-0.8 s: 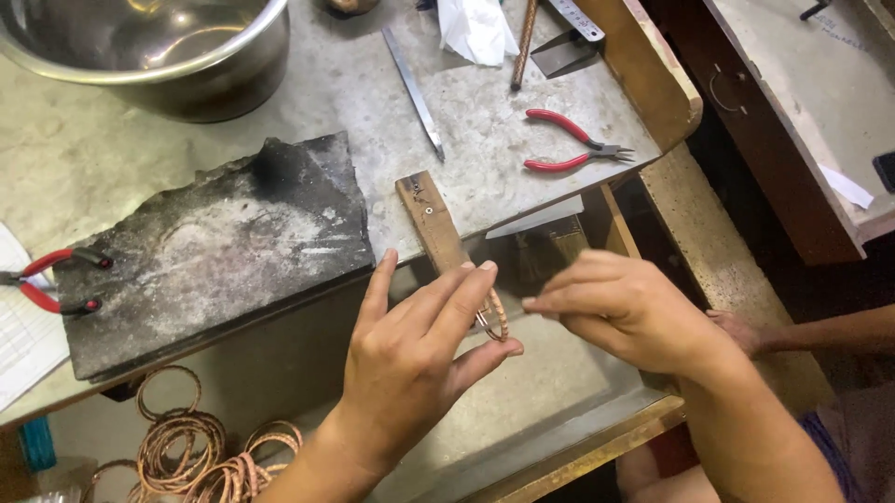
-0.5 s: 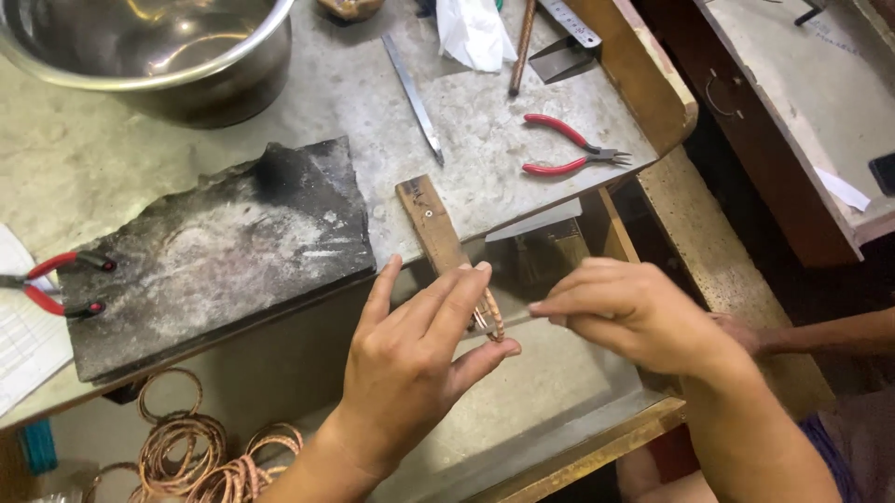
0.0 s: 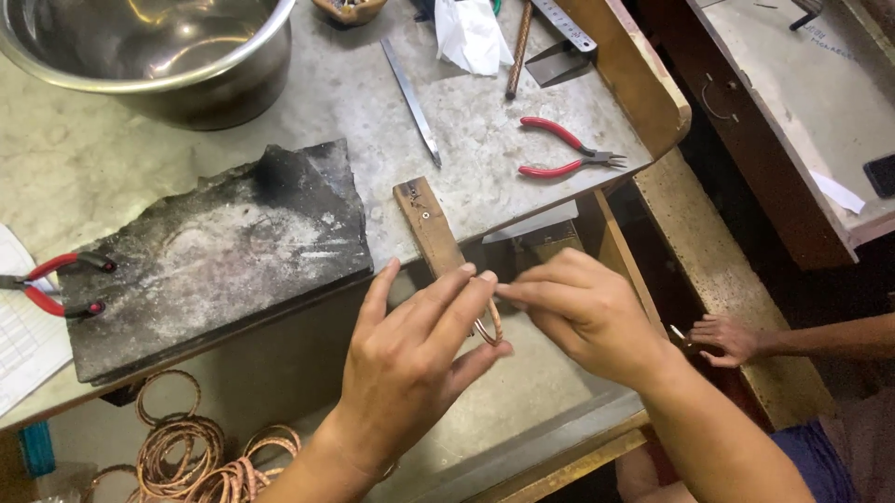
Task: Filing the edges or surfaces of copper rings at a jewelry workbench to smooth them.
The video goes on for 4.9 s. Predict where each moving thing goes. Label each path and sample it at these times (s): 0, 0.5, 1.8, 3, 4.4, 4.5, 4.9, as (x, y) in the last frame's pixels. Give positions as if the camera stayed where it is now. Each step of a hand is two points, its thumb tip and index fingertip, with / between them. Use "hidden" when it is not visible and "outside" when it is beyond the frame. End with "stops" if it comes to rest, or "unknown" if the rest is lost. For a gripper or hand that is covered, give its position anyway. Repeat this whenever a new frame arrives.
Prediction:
patterned copper ring: (488, 319) (475, 306) (479, 316) (516, 345) (524, 373) (521, 373) (508, 366)
thin dark metal needle file: (502, 299) (542, 320) (522, 311) (598, 381) (653, 371) (651, 370) (646, 379)
left hand: (511, 342)/(488, 280) (510, 342)/(500, 305) (509, 345)/(475, 281) (515, 359)/(506, 334) (509, 436)/(509, 382) (508, 431)/(501, 373) (490, 412)/(476, 333)
right hand: (522, 299)/(500, 289) (577, 325)/(554, 310) (557, 314)/(527, 301) (528, 380)/(524, 355) (535, 369)/(508, 358) (537, 372)/(513, 366) (533, 384)/(506, 384)

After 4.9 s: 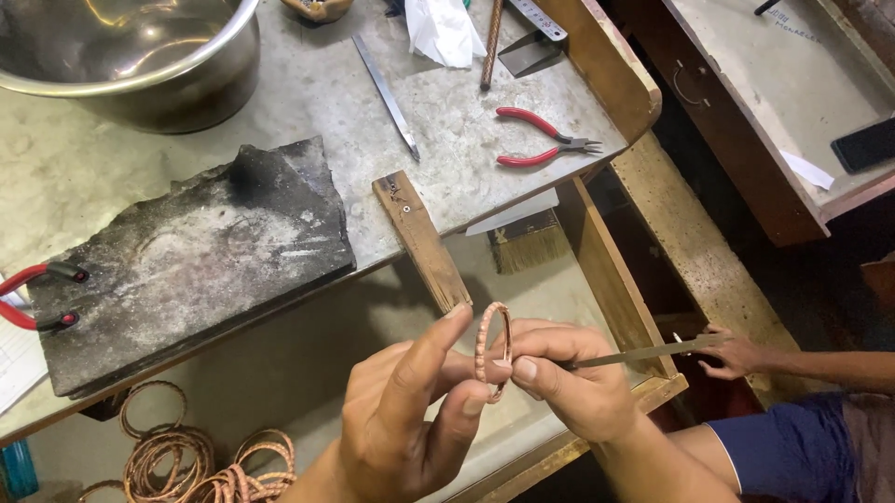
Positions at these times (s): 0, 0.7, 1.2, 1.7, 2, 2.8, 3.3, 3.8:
patterned copper ring: (494, 351) (509, 355) (472, 312) (465, 308) (467, 308) (460, 305) (462, 303) (460, 294)
thin dark metal needle file: (629, 355) (551, 296) (537, 298) (525, 321) (520, 322) (518, 307) (484, 295) (498, 299)
left hand: (478, 395)/(459, 318) (522, 379)/(510, 310) (483, 334)/(472, 288) (481, 332)/(464, 272) (480, 333)/(469, 275) (484, 323)/(455, 268) (491, 330)/(453, 266) (492, 329)/(448, 254)
right hand: (520, 367)/(493, 370) (495, 338)/(521, 372) (585, 318)/(568, 302) (558, 330)/(550, 318) (567, 322)/(549, 320) (560, 305)/(540, 301) (490, 292)/(478, 290) (522, 302)/(509, 295)

